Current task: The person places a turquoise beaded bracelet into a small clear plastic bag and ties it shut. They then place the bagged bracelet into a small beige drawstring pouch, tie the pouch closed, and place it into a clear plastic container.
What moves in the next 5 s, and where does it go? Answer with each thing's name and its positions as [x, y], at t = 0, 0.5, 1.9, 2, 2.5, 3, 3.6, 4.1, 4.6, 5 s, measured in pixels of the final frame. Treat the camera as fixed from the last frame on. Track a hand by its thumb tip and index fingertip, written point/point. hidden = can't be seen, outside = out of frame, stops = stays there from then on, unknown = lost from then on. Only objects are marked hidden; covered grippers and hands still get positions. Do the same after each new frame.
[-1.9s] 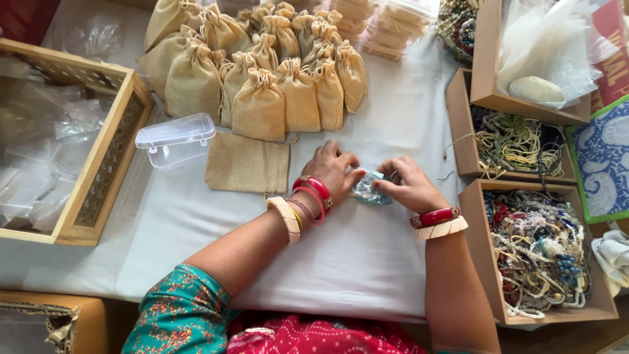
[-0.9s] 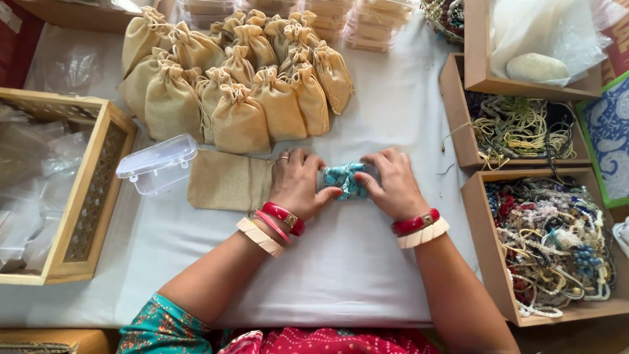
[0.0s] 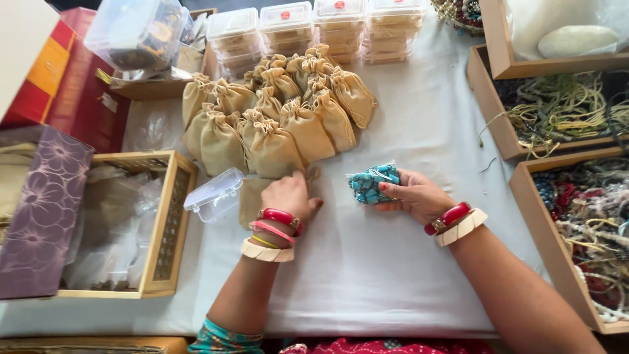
turquoise bead bracelet in clear bag: [374, 184] [370, 192] [380, 187] [381, 187] [379, 183] [378, 186] [377, 200] [371, 202] [369, 177] [390, 179]
beige drawstring pouch: [258, 195] [342, 203] [329, 194] [327, 192] [312, 189] [338, 182] [353, 196] [361, 194] [369, 202] [370, 203]
left hand: [321, 199]/[299, 182] [341, 193]/[337, 185] [357, 218]/[358, 157] [358, 207]/[360, 158] [364, 183]/[369, 149] [372, 214]/[364, 148] [381, 223]/[368, 151] [389, 223]/[368, 149] [372, 202]/[362, 145] [361, 190]/[358, 179]
right hand: [383, 184]/[371, 178] [382, 192]/[369, 179] [379, 193]/[380, 186] [379, 192]/[381, 185] [388, 192]/[386, 185] [391, 193]/[385, 182] [379, 212]/[384, 185] [375, 211]/[373, 189] [401, 186]/[404, 168] [415, 183]/[416, 174]

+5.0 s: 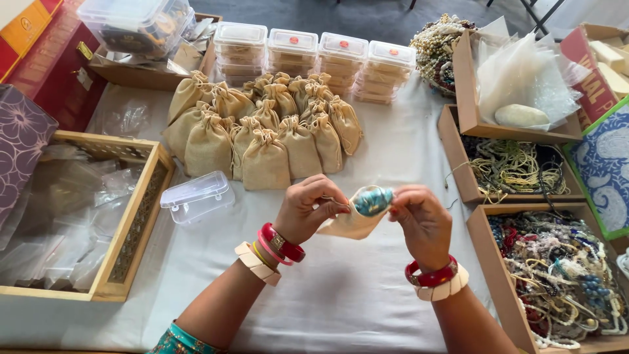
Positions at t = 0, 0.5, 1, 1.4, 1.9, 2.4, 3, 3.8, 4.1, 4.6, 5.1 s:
turquoise bead bracelet in clear bag: [372, 201] [370, 216] hidden hidden hidden hidden hidden hidden hidden hidden hidden
beige drawstring pouch: [354, 220] [364, 223] [356, 215] [353, 216] [356, 204] [364, 189] [356, 153] [351, 142] stops
small clear hinged plastic container: [198, 199] [198, 199] [198, 199] [198, 199] [198, 199] [198, 199] [198, 199] [189, 212] [215, 213] [341, 209] [351, 237]
left hand: [345, 209]/[344, 198] [341, 203]/[337, 200] [337, 197]/[329, 193] [336, 197]/[331, 193] [320, 186]/[314, 180] [354, 221]/[357, 199] [308, 182]/[305, 169] [342, 219]/[341, 203] [335, 191]/[343, 180] [333, 203]/[323, 191] [338, 210]/[345, 193]
right hand: [394, 206]/[395, 199] [389, 217]/[395, 211] [390, 220]/[396, 216] [381, 217]/[380, 192] [419, 203]/[412, 198] [371, 202]/[375, 179] [380, 141]/[370, 129] [215, 229]/[190, 202] [249, 197]/[244, 187] [362, 191]/[361, 182] [270, 172]/[271, 142]

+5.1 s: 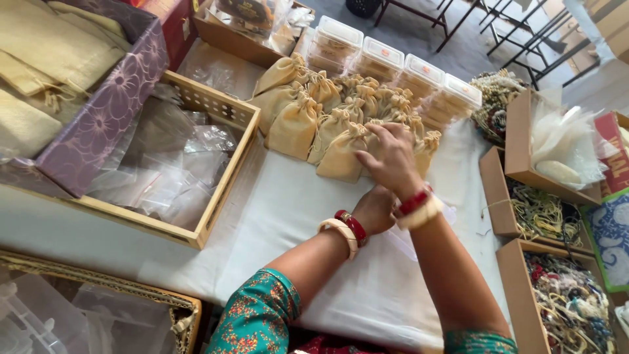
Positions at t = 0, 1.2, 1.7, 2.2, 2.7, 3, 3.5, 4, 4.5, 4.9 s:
small clear hinged plastic container: [411, 234] [458, 212] stops
beige drawstring pouch: [343, 154] [421, 209] [417, 216] [420, 208] [407, 226] [403, 235] [404, 237] [405, 239] [414, 239] [410, 238]
left hand: [400, 207]/[410, 193] [414, 209]/[413, 202] [415, 204]/[412, 186] [416, 214]/[418, 188] [411, 235]/[425, 205] [417, 220]/[421, 213] [413, 217]/[409, 218] [413, 227]/[415, 220] [411, 249]/[419, 227] [416, 245]/[419, 221]
right hand: [361, 156]/[371, 129] [437, 216]/[445, 207] [435, 229]/[447, 198] [437, 221]/[446, 201] [421, 227]/[419, 214] [420, 224]/[414, 221] [425, 225]/[429, 226] [416, 245]/[424, 222] [422, 257]/[432, 220] [422, 260]/[434, 236]

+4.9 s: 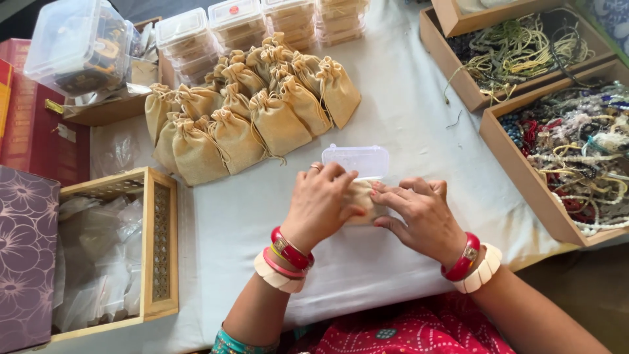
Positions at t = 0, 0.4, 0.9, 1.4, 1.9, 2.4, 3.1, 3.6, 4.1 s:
small clear hinged plastic container: [356, 181] [356, 181] [356, 181] [357, 187] [360, 186] [338, 173] stops
beige drawstring pouch: [362, 202] [368, 207] [351, 200] [355, 198] [360, 194] [346, 184] [362, 179] [361, 164] [354, 178]
left hand: [364, 211]/[356, 183] [362, 215]/[358, 192] [345, 168]/[332, 138] [347, 192]/[343, 143] [340, 174]/[340, 138] [317, 163]/[318, 142] [352, 199]/[340, 161] [353, 190]/[344, 163] [321, 189]/[324, 158]
right hand: [377, 222]/[373, 194] [376, 224]/[367, 191] [369, 228]/[359, 194] [373, 212]/[365, 193] [376, 222]/[378, 193] [361, 193]/[365, 164] [372, 194]/[374, 158] [378, 152]/[374, 141] [369, 143]/[361, 145]

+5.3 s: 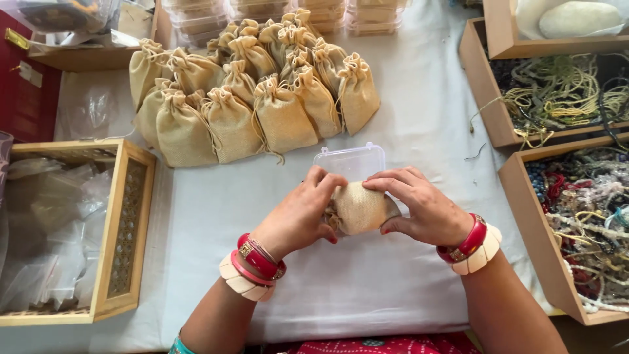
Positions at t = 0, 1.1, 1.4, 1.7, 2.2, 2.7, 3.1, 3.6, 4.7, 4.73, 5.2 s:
beige drawstring pouch: [361, 207] [367, 223] [369, 224] [368, 225] [367, 214] [368, 213] [369, 208] [368, 202] [368, 185] [368, 188] [362, 197]
left hand: [335, 243]/[345, 187] [339, 221]/[361, 201] [341, 221]/[357, 206] [339, 234]/[357, 205] [357, 234]/[353, 202] [361, 233]/[353, 197] [366, 233]/[352, 194] [357, 225]/[356, 224] [348, 206]/[352, 203] [347, 203]/[351, 198] [340, 194]/[347, 181]
right hand: [383, 234]/[364, 185] [380, 244]/[370, 203] [381, 244]/[367, 203] [379, 248]/[365, 203] [379, 228]/[383, 214] [392, 232]/[382, 212] [390, 225]/[393, 212] [393, 223]/[395, 218] [385, 223]/[385, 210] [385, 224]/[389, 211] [379, 209]/[370, 182]

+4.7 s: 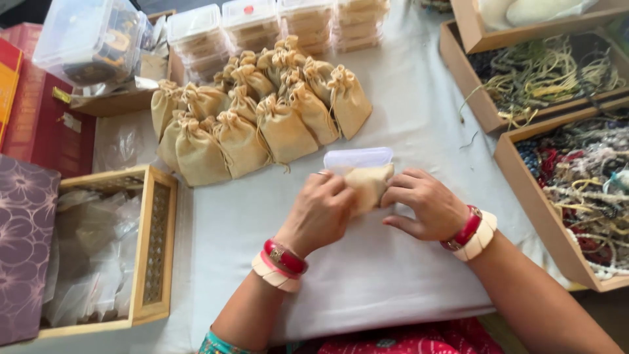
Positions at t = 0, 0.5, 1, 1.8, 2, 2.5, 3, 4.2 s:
beige drawstring pouch: [367, 187] [362, 196] [372, 198] [367, 195] [369, 193] [365, 193] [357, 182] [372, 213]
left hand: [349, 203]/[352, 197] [343, 196]/[347, 183] [358, 214]/[349, 181] [355, 195]/[352, 185] [361, 195]/[357, 180] [365, 196]/[358, 190] [342, 183]/[344, 179] [355, 242]/[358, 194]
right hand: [387, 218]/[388, 205] [380, 206]/[367, 181] [371, 206]/[376, 180] [378, 198]/[377, 184] [381, 196]/[384, 187] [379, 193]/[377, 183] [369, 202]/[367, 183] [376, 222]/[370, 197]

